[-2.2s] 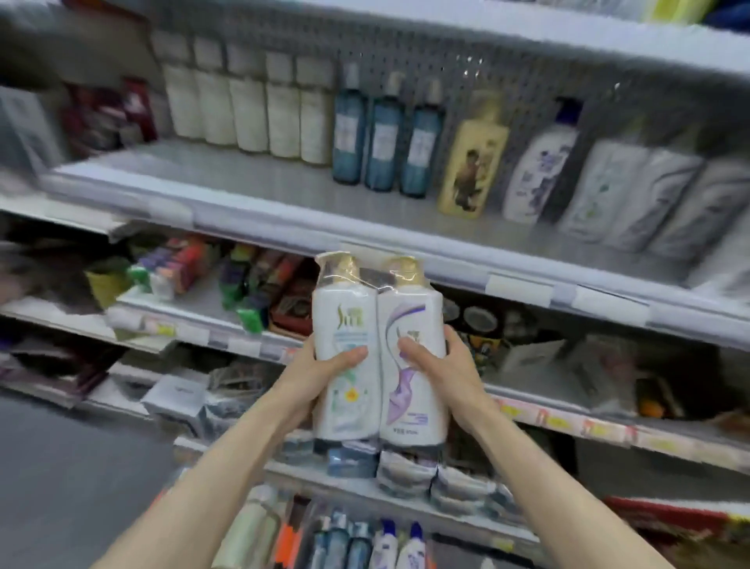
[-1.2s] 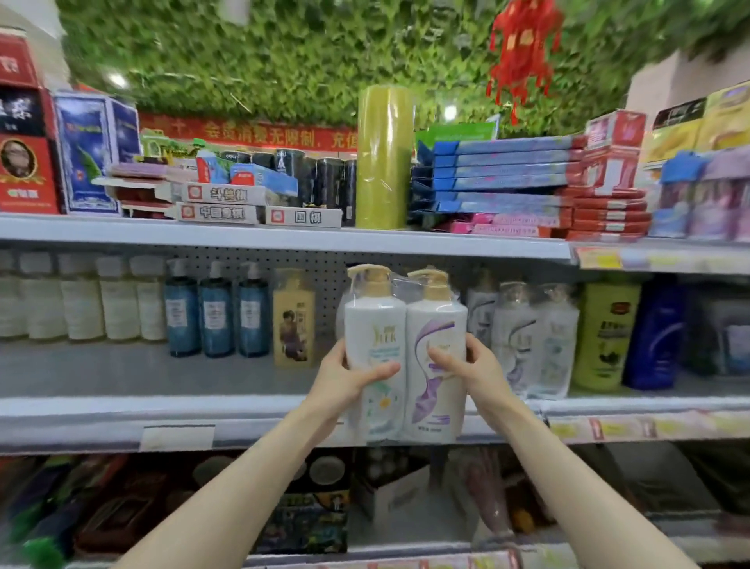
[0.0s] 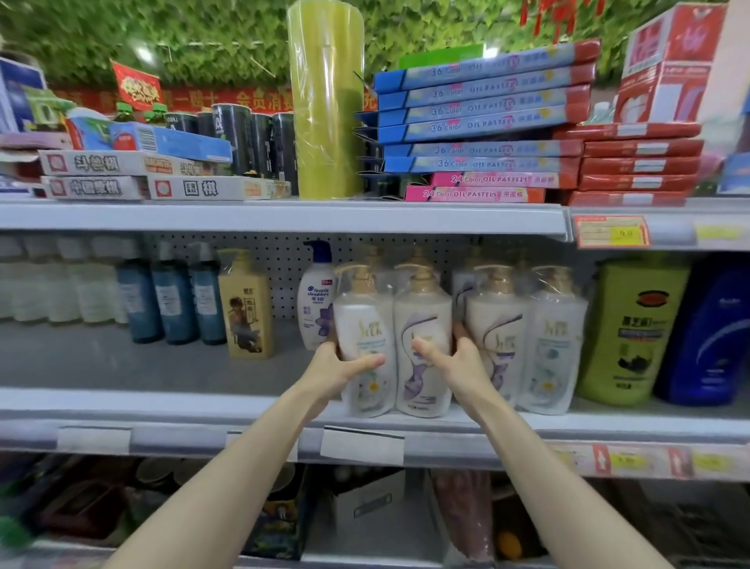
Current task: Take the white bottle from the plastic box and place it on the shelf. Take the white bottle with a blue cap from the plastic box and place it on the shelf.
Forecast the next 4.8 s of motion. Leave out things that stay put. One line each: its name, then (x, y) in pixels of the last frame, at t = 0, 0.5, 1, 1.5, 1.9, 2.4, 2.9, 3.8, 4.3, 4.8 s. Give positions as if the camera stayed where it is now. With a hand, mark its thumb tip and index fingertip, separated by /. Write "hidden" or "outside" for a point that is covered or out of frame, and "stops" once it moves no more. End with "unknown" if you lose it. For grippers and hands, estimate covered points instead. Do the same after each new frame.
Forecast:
left hand: (383, 359)/(371, 341) (378, 371)/(361, 353) (375, 370)/(361, 356) (373, 368)/(356, 347) (356, 359)/(327, 324) (203, 406)/(204, 369) outside/(70, 547) outside outside outside
right hand: (412, 336)/(430, 326) (420, 353)/(434, 346) (423, 356)/(434, 349) (420, 348)/(457, 328) (414, 342)/(453, 308) (261, 394)/(289, 370) outside/(149, 543) outside outside outside

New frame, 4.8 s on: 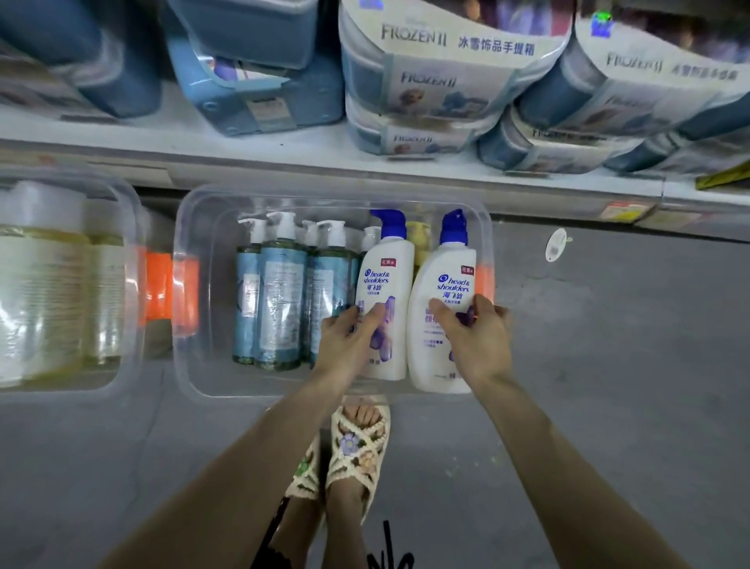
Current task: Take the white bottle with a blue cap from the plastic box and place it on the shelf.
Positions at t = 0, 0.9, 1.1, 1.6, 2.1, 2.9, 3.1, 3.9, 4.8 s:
white shampoo bottle with blue cap: (384, 303) (384, 302) (389, 303) (386, 325) (273, 414) hidden hidden hidden hidden
white shampoo bottle with blue cap: (443, 312) (477, 333) (473, 334) (488, 356) outside hidden hidden hidden hidden
left hand: (384, 301)/(384, 332) (392, 298)/(384, 324) (410, 297)/(384, 328) (417, 322)/(395, 326) outside/(288, 477) unknown
right hand: (424, 300)/(452, 301) (456, 315)/(472, 321) (452, 320)/(472, 320) (465, 344)/(485, 340) outside/(618, 547) unknown

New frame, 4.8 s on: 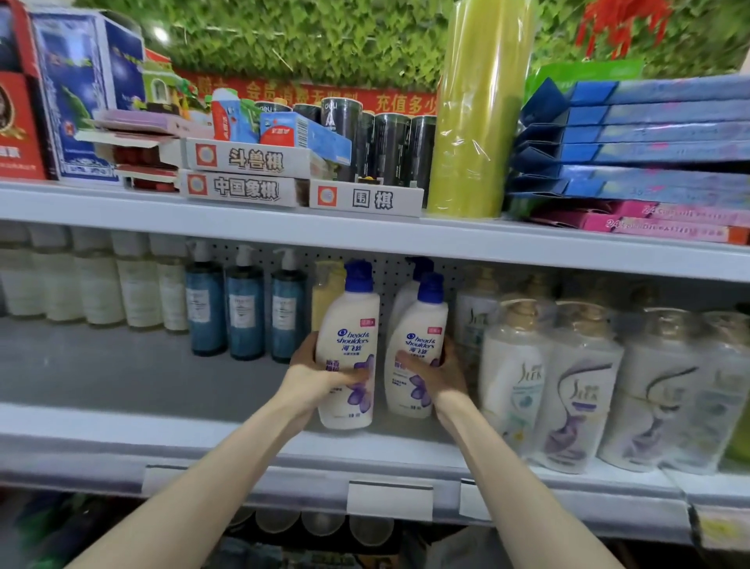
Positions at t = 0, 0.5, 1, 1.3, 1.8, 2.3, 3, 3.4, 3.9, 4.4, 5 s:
white shampoo bottle with blue cap: (348, 355) (361, 366) (374, 372) (400, 377) (408, 378) (416, 377) (415, 378) (416, 379) (419, 380) (428, 375) (428, 375)
white shampoo bottle with blue cap: (416, 354) (418, 351) (422, 349) (403, 334) stops
left hand: (371, 379)/(348, 353) (385, 392)/(357, 347) (394, 400)/(378, 367) (422, 407)/(403, 374) (422, 403)/(403, 376) (425, 400)/(406, 380) (421, 399)/(405, 380) (419, 396)/(400, 376) (404, 409)/(381, 378) (310, 542)/(308, 484) outside
right hand: (396, 352)/(413, 346) (398, 349)/(413, 343) (413, 336)/(442, 327) (447, 343)/(452, 334) (439, 375)/(432, 375) (441, 383)/(438, 376) (438, 384)/(431, 377) (439, 386)/(431, 378) (449, 401)/(456, 380) (368, 533)/(383, 496) outside

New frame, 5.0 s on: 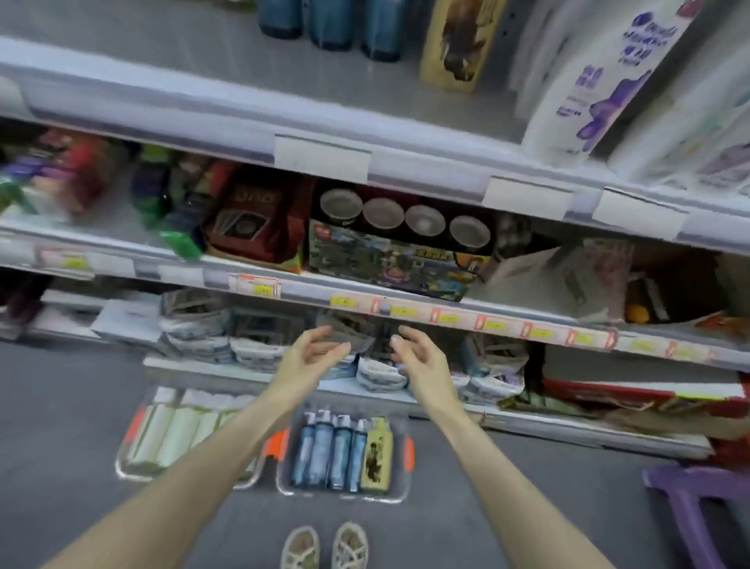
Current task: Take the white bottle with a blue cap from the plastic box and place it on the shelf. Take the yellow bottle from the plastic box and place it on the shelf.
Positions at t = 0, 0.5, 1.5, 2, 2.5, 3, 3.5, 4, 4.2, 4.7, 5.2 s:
yellow pump bottle: (377, 458) (377, 458) (374, 453) (375, 457) (370, 443) (401, 337) (489, 98) (498, 2) (490, 24) (480, 53) (476, 54)
left hand: (347, 347)/(335, 329) (331, 427)/(320, 420) (343, 458)/(335, 456) (346, 459)/(340, 458) (370, 453)/(361, 447) (395, 378)/(377, 342) (482, 146)/(446, 89) (481, 46)/outside (474, 55)/(457, 1) (468, 76)/(449, 42) (460, 69)/(434, 45)
right hand: (392, 337)/(393, 326) (366, 416)/(366, 414) (372, 449)/(380, 449) (375, 453)/(382, 450) (374, 446)/(375, 439) (423, 305)/(417, 308) outside outside outside outside (523, 48)/(528, 55)

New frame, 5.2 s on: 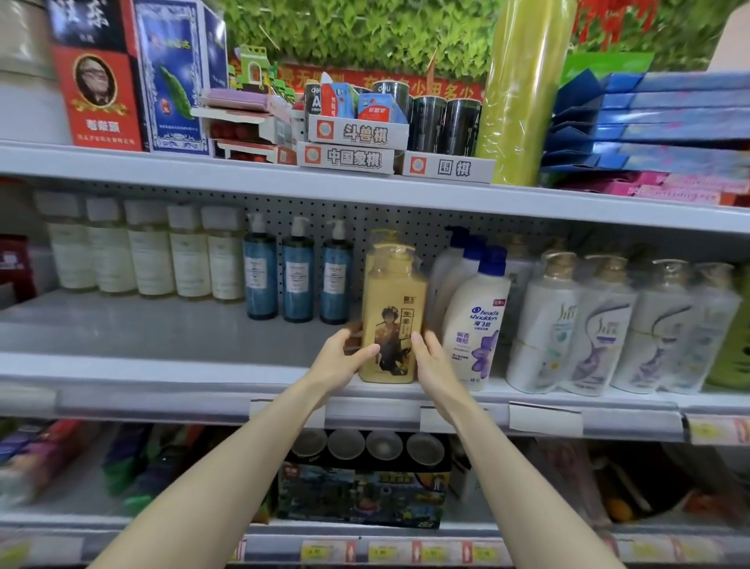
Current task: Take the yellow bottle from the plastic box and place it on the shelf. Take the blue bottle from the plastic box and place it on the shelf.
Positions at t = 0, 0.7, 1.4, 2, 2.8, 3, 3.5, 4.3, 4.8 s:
left hand: (379, 343)/(363, 326) (377, 344)/(363, 326) (366, 413)/(343, 386) outside outside outside outside outside outside
right hand: (414, 329)/(423, 325) (415, 329)/(426, 321) (408, 396)/(410, 380) outside outside outside outside outside outside

